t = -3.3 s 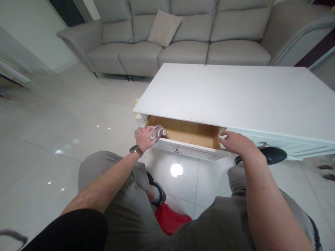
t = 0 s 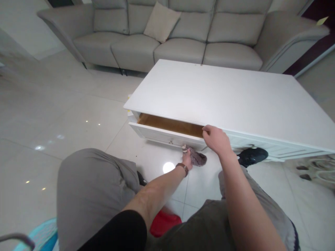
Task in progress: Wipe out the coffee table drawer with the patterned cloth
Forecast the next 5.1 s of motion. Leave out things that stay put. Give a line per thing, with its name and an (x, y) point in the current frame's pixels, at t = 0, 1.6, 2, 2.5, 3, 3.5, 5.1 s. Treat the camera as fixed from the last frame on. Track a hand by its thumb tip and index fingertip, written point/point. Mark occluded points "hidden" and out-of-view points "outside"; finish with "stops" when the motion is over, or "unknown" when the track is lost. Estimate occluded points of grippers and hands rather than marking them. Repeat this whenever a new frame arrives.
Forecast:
right hand: (206, 132)/(202, 131) (201, 130)/(198, 131) (201, 130)/(197, 131) (199, 131)/(196, 131) (197, 134)/(193, 134) (202, 130)/(200, 131) (201, 131)/(198, 132)

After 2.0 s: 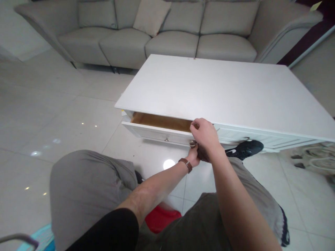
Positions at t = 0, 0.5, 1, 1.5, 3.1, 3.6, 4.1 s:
right hand: (194, 126)/(191, 127) (192, 127)/(189, 127) (190, 130)/(187, 130) (195, 125)/(193, 127) (194, 126)/(191, 128) (195, 126)/(193, 128) (206, 120)/(202, 122)

